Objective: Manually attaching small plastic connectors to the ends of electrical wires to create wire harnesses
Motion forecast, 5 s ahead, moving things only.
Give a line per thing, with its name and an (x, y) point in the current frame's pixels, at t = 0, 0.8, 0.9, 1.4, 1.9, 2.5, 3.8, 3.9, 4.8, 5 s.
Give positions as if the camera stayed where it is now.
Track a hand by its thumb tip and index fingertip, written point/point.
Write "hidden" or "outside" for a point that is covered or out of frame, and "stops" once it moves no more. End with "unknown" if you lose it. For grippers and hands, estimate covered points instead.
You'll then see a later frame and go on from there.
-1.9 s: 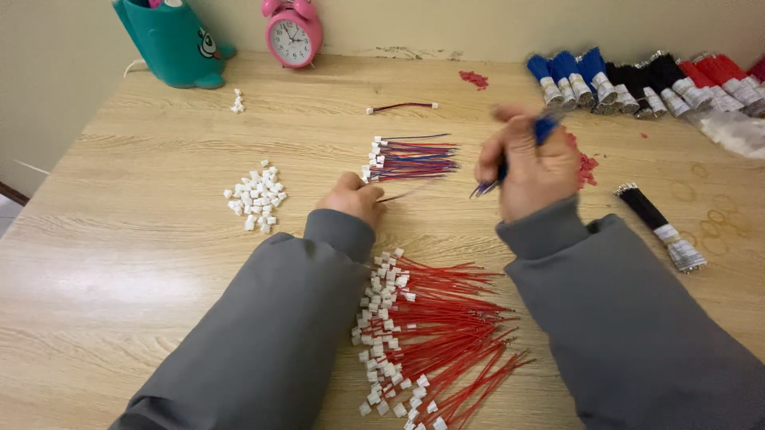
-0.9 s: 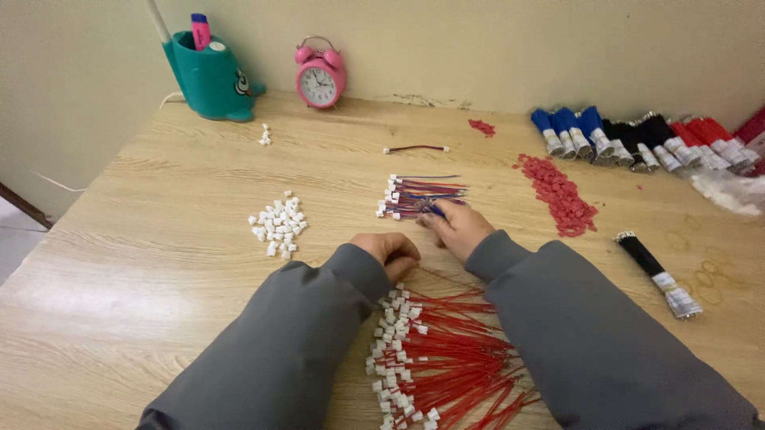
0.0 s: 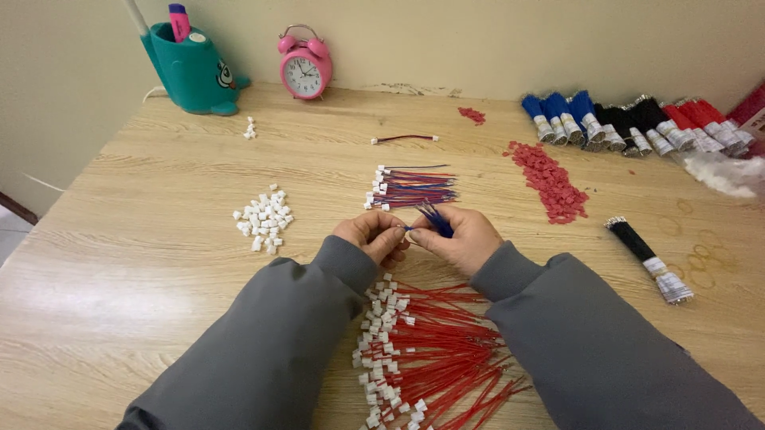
bunch of blue wires: (439, 222) (441, 219) (441, 219) (439, 222) (439, 223) (432, 225) (437, 216) (434, 216) (428, 235) (430, 228)
red wire with white connector: (405, 239) (408, 231) (409, 231) (410, 231) (416, 231) (416, 230) (408, 220) stops
left hand: (402, 234)/(404, 232) (396, 225)/(403, 222) (394, 225)/(403, 222) (393, 224)/(402, 223) (397, 226)/(404, 223) (403, 226)/(407, 224) (388, 281)/(392, 273) (389, 278)/(393, 272) (401, 235)/(398, 227) (398, 232)/(398, 228)
right hand: (411, 234)/(415, 227) (418, 231)/(421, 222) (417, 232)/(420, 222) (418, 232)/(420, 225) (418, 234)/(421, 230) (413, 233)/(416, 230) (424, 214)/(415, 224) (422, 215)/(413, 228) (409, 242)/(406, 236) (411, 230)/(413, 240)

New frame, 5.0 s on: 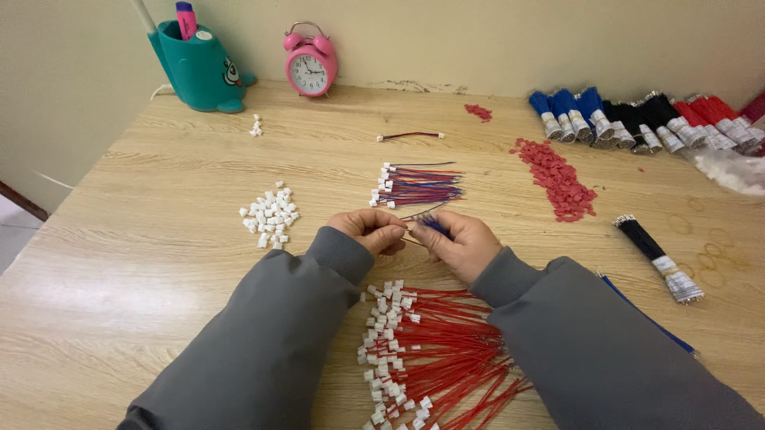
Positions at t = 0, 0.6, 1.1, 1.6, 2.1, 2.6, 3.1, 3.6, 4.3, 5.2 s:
bunch of blue wires: (435, 226) (443, 224) (440, 227) (436, 230) (481, 187) (440, 211) (436, 214) (433, 233) (452, 218) (426, 232)
red wire with white connector: (411, 240) (410, 233) (410, 233) (411, 232) (420, 229) (407, 222) (407, 222) (407, 222) (407, 222) hidden
red wire with white connector: hidden hidden hidden hidden hidden hidden hidden (406, 257) (413, 239) (412, 239)
left hand: (403, 230)/(403, 226) (397, 229)/(401, 214) (400, 232)/(402, 214) (404, 231)/(402, 216) (394, 227)/(394, 201) (406, 288)/(404, 278) (431, 316)/(414, 292) (412, 263)/(413, 258) (392, 236)/(396, 232) (406, 236)/(409, 233)
right hand: (416, 228)/(418, 238) (420, 233)/(422, 227) (422, 238)/(423, 235) (419, 237)/(421, 236) (461, 181)/(449, 184) (425, 211)/(423, 226) (421, 213)/(423, 235) (402, 251)/(408, 236) (430, 222)/(431, 217) (421, 238)/(429, 257)

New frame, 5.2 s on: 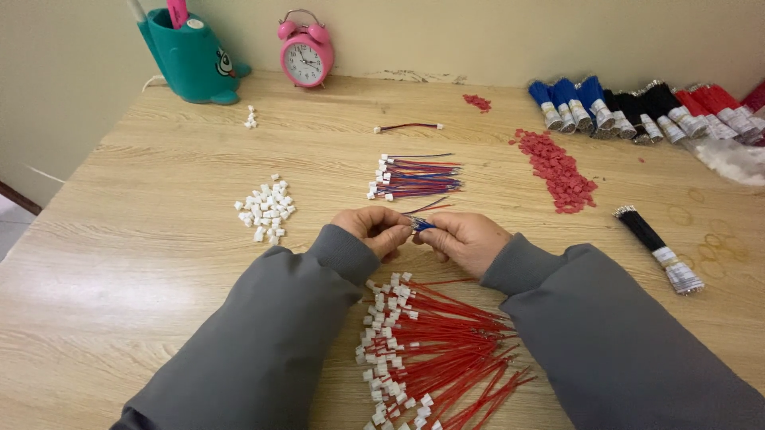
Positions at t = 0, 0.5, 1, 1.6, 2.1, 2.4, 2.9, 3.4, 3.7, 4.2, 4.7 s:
bunch of blue wires: (426, 226) (428, 222) (440, 219) (437, 216) (438, 219) (436, 216) (437, 217) (433, 222) (436, 214) (471, 184) (460, 180)
red wire with white connector: (411, 233) (411, 230) (412, 229) (409, 228) (412, 228) (411, 226) (412, 226) (414, 230) (416, 222) (412, 203) (409, 200)
left hand: (406, 230)/(408, 227) (404, 227)/(406, 227) (405, 232)/(408, 228) (403, 231)/(408, 218) (400, 227)/(407, 220) (399, 225)/(406, 219) (399, 225)/(405, 218) (404, 230)/(409, 224) (402, 224)/(407, 215) (389, 209)/(389, 203) (417, 277)/(415, 262)
right hand: (420, 232)/(429, 251) (420, 229)/(424, 240) (421, 230)/(422, 223) (427, 225)/(431, 222) (424, 230)/(428, 228) (426, 230)/(431, 229) (426, 230)/(431, 228) (421, 232)/(424, 228) (418, 215)/(424, 227) (458, 178)/(446, 184) (452, 182)/(437, 182)

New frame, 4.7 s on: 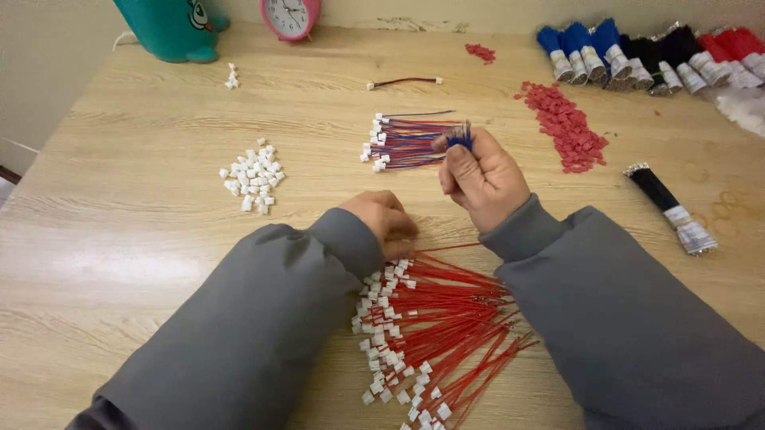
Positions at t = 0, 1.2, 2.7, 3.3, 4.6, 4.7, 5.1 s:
bunch of blue wires: (460, 141) (424, 186) (434, 189) (427, 190) (424, 184) (422, 185) (417, 190)
red wire with white connector: (440, 248) (404, 207) (404, 197) (405, 195) (408, 166) hidden hidden
left hand: (415, 248)/(412, 231) (404, 198)/(402, 191) (397, 198)/(399, 182) (404, 196)/(404, 183) (394, 206)/(402, 191) (397, 202)/(401, 190) (398, 195)/(398, 189)
right hand: (451, 143)/(435, 145) (412, 195)/(411, 201) (417, 197)/(421, 191) (412, 198)/(416, 193) (415, 190)/(413, 194) (409, 189)/(411, 194) (411, 195)/(412, 201)

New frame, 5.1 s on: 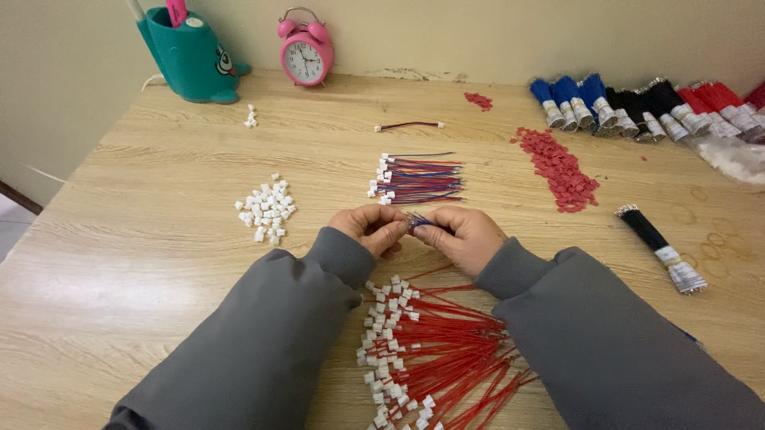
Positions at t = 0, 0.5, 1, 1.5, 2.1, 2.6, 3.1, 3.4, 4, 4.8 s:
bunch of blue wires: (422, 222) (444, 216) (441, 217) (443, 216) (444, 217) (440, 217) (443, 200) (449, 203) (409, 229) (457, 150)
pile of red wires with white connectors: (434, 349) (434, 349) (434, 349) (434, 349) (434, 349) (434, 349) (434, 349) (434, 349) (433, 330) (415, 291)
red wire with white connector: (409, 233) (415, 234) (416, 239) (412, 230) (411, 227) (412, 229) (419, 224) (411, 215) (406, 210) hidden
left hand: (404, 227)/(403, 221) (402, 225)/(403, 218) (403, 224)/(404, 220) (399, 224)/(403, 211) (399, 224)/(406, 215) (401, 224)/(406, 215) (398, 216)/(401, 205) (387, 220)/(382, 186) (477, 427)/(485, 416) (387, 207)/(390, 193)
right hand: (417, 227)/(417, 233) (425, 223)/(426, 222) (422, 227)/(422, 220) (427, 225)/(427, 219) (423, 226)/(425, 219) (421, 226)/(426, 220) (430, 203)/(428, 207) (429, 211)/(426, 203) (407, 239)/(394, 222) (447, 158)/(439, 159)

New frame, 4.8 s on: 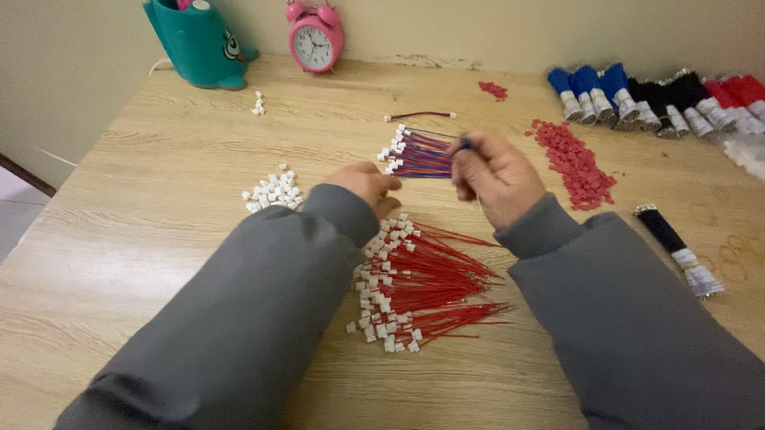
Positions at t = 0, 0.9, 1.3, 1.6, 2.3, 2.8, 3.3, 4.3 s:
bunch of blue wires: (467, 146) (447, 162) (431, 179) (436, 187) (434, 180) (438, 182) (438, 185) (436, 190)
red wire with white connector: hidden (437, 220) (419, 187) stops
left hand: (394, 200)/(397, 186) (409, 222)/(410, 212) (408, 190)/(410, 177) (408, 191)/(408, 186) (403, 199)/(408, 187) (403, 197)/(407, 187) (403, 195)/(408, 184) (409, 196)/(413, 184)
right hand: (457, 153)/(449, 154) (444, 164)/(439, 171) (430, 185)/(427, 193) (424, 195)/(427, 196) (433, 185)/(431, 180) (427, 188)/(430, 184) (430, 193)/(431, 190) (425, 194)/(427, 193)

